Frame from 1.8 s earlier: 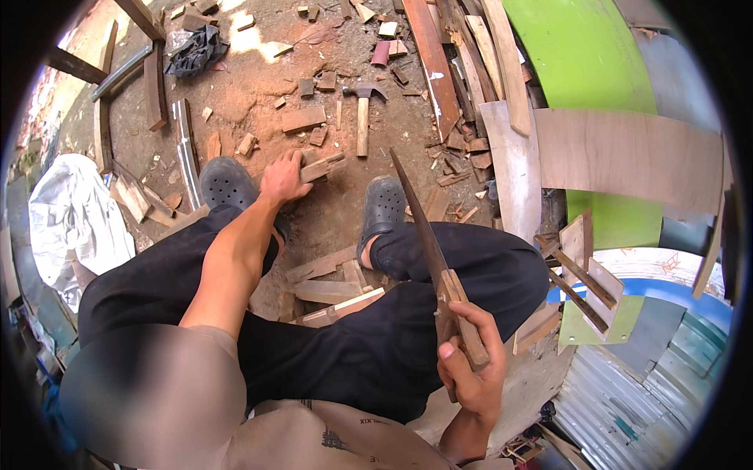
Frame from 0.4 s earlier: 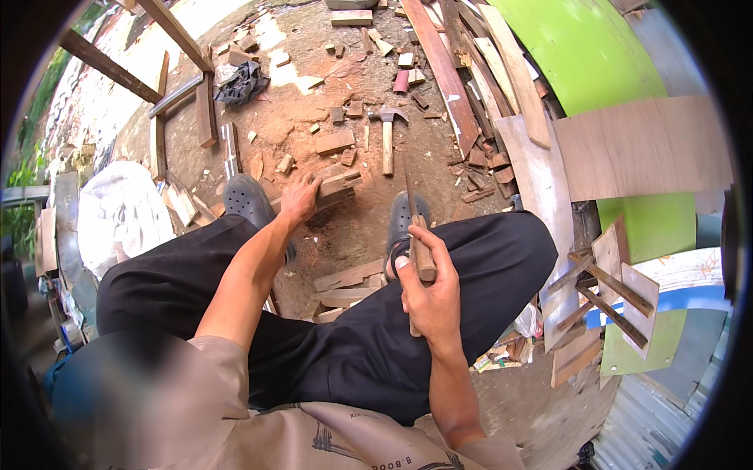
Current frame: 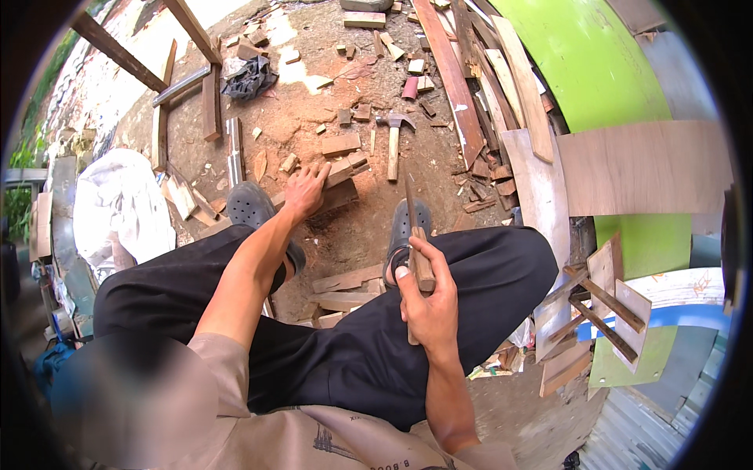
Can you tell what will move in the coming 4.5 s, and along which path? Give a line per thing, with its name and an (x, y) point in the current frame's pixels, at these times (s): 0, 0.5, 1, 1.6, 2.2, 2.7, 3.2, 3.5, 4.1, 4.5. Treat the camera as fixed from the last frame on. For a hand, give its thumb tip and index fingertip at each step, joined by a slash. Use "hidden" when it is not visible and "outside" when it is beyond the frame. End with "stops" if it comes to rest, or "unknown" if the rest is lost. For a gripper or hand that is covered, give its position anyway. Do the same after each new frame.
hand saw with wooden handle: (414, 228) (420, 229) (408, 232) (385, 227) (373, 217) (374, 213) (364, 195) (368, 200) (367, 201) (365, 187)
left hand: (317, 188)/(328, 164) (330, 184)/(337, 160) (324, 193)/(336, 167) (337, 193)/(331, 169) (341, 196)/(328, 170) (340, 195)/(328, 173) (333, 195)/(324, 177) stops
right hand: (402, 270)/(410, 247) (402, 275)/(417, 244) (394, 280)/(419, 238) (388, 282)/(405, 239) (380, 275)/(393, 230) (378, 269)/(393, 222) (364, 241)/(378, 205) (370, 240)/(381, 204) (368, 245)/(381, 205) (364, 230)/(376, 197)

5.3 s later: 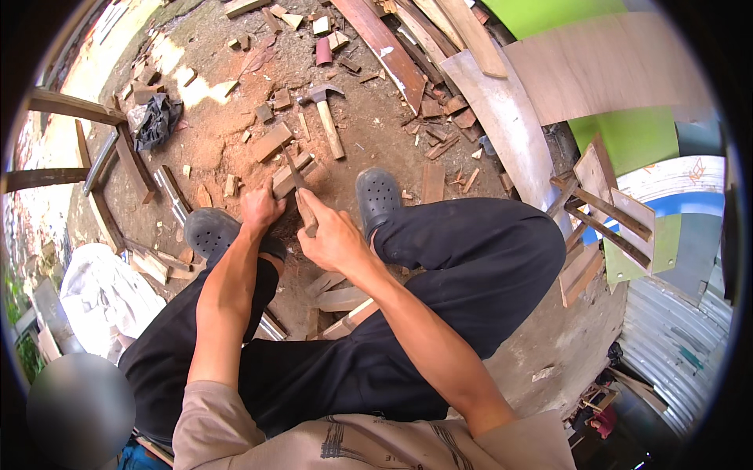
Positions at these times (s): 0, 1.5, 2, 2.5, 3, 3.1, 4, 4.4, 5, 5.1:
hand saw with wooden handle: (299, 188) (312, 215) (307, 198) (312, 222) (332, 246) (319, 219) (308, 213) (322, 234) (320, 209) (303, 189)
brown wooden beam with notched end: (256, 209) (253, 210) (258, 211) (256, 212) (256, 211) (255, 209) (255, 210) (254, 208) (248, 204) (239, 195)
left hand: (284, 201)/(269, 180) (281, 203)/(267, 180) (286, 201)/(271, 181) (282, 202)/(267, 186) (281, 202)/(267, 183) (282, 200)/(267, 180) (282, 205)/(269, 183) (281, 204)/(266, 183) (272, 192)/(259, 170) (267, 187)/(254, 165)
right hand: (309, 240)/(313, 195) (324, 268)/(323, 212) (317, 252)/(318, 202) (327, 274)/(323, 217) (342, 294)/(335, 229) (334, 274)/(330, 214) (323, 266)/(326, 209) (333, 292)/(331, 230) (334, 272)/(332, 210) (318, 252)/(316, 197)

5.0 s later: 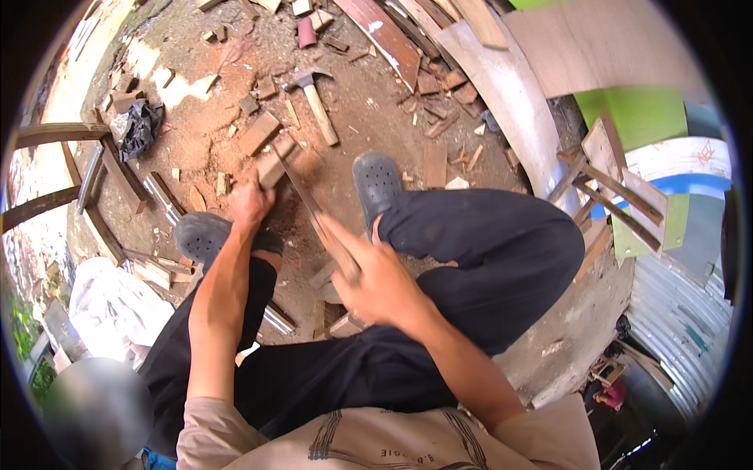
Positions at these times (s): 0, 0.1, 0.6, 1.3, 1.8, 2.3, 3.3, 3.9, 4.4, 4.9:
hand saw with wooden handle: (314, 211) (295, 190) (293, 209) (314, 232) (321, 250) (344, 252) (326, 235) (339, 223) (341, 226) (349, 109)
brown wooden beam with notched end: (244, 200) (235, 191) (237, 196) (250, 225) (247, 240) (246, 247) (220, 248) stops
wooden beam with silvery-white striped side: hidden hidden hidden hidden hidden (305, 257) (305, 257) (311, 259) (297, 250) (238, 262)
left hand: (267, 186)/(251, 164) (261, 181)/(246, 159) (265, 182)/(249, 159) (287, 199)/(265, 178) (287, 217)/(269, 189) (295, 224)/(268, 197) (252, 209)/(234, 205) (325, 251)/(306, 229) (306, 248)/(293, 234) (254, 240)/(246, 218)
right hand: (336, 278)/(327, 211) (317, 256)/(309, 197) (311, 269)/(306, 211) (327, 283)/(325, 230) (341, 300)/(335, 247) (359, 303)/(356, 254) (356, 277)/(347, 237) (356, 267)/(360, 228) (358, 272)/(365, 227) (339, 123)/(344, 96)

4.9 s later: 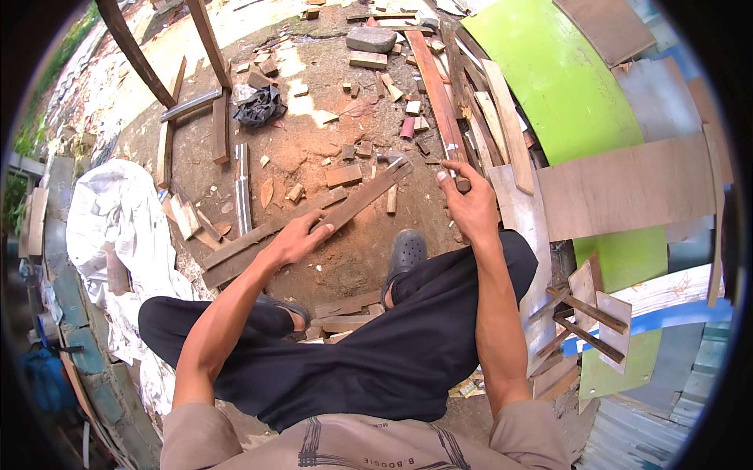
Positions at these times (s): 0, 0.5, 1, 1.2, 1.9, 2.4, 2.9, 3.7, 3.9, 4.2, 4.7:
hand saw with wooden handle: (447, 172) (425, 157) (441, 172) (427, 165) (422, 209) (407, 194) (377, 207) (352, 232) (343, 232) (342, 234) (333, 212)
wooden beam with silvery-white striped side: (345, 211) (393, 221) (415, 239) (420, 240) (323, 233) (294, 214) (294, 215) (287, 216) (284, 216) (284, 209) (283, 201)
left hand: (327, 227)/(323, 215) (332, 267)/(329, 239) (387, 256)/(368, 216) (422, 243)/(390, 194) (348, 240)/(326, 203) (311, 225)/(308, 197) (307, 228)/(299, 203) (313, 200)/(304, 202) (312, 201)/(304, 204) (311, 199)/(305, 205) (310, 195)/(302, 204)
right hand: (442, 174)/(446, 166) (433, 182)/(426, 171) (433, 181)/(422, 180) (430, 189)/(418, 186) (404, 210)/(411, 208) (392, 208)/(399, 203) (381, 243)/(396, 215) (370, 273)/(372, 254) (364, 272)/(366, 252) (356, 266)/(357, 245) (346, 237)/(348, 226)

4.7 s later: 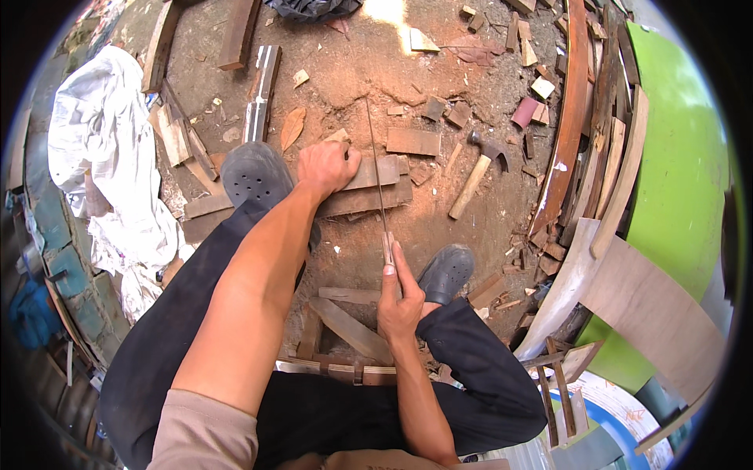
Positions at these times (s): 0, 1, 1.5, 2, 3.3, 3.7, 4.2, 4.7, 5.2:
hand saw with wooden handle: (384, 217) (384, 239) (381, 230) (371, 242) (367, 242) (366, 244) (365, 251) (369, 249) (369, 274)
left hand: (356, 154)/(341, 158) (361, 190)/(349, 153) (361, 187)/(348, 149) (351, 194)/(338, 155) (335, 196)/(336, 157) (338, 200)/(338, 157) (328, 195)/(340, 153) (346, 202)/(346, 163) (351, 201)/(343, 166)
right hand: (388, 270)/(396, 246) (386, 278)/(399, 247) (380, 278)/(391, 247) (366, 286)/(372, 255) (370, 279)/(373, 250) (366, 285)/(372, 256) (367, 277)/(373, 248) (369, 285)/(379, 257) (370, 314)/(382, 285)

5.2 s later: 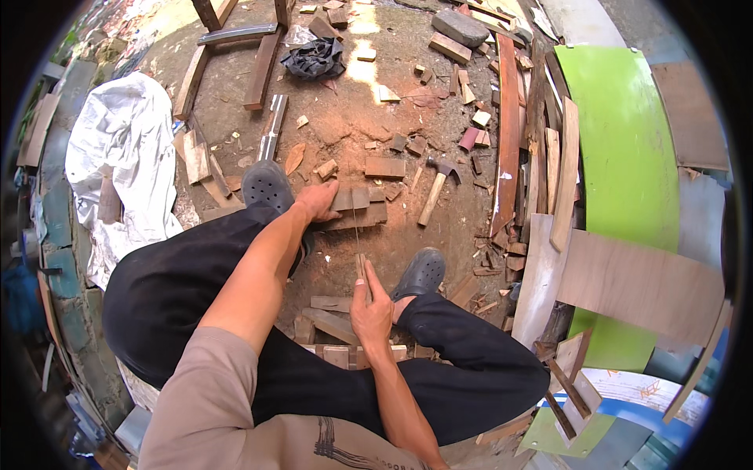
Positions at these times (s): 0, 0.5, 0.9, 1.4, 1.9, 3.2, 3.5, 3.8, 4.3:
hand saw with wooden handle: (358, 247) (359, 228) (361, 215) (361, 215) (359, 230) (360, 230) (361, 241) (363, 253) (366, 276)
left hand: (339, 217)/(332, 189) (333, 213)/(332, 189) (332, 213)/(334, 184) (331, 211)/(333, 186) (329, 209)/(330, 183) stops
right hand: (361, 278)/(368, 260) (360, 257)/(367, 240) (361, 247)/(366, 229) (357, 250)/(364, 232) (356, 275)/(361, 258) (355, 282)/(362, 260) (359, 283)/(367, 261) (362, 300)/(370, 277) (366, 308)/(374, 285)

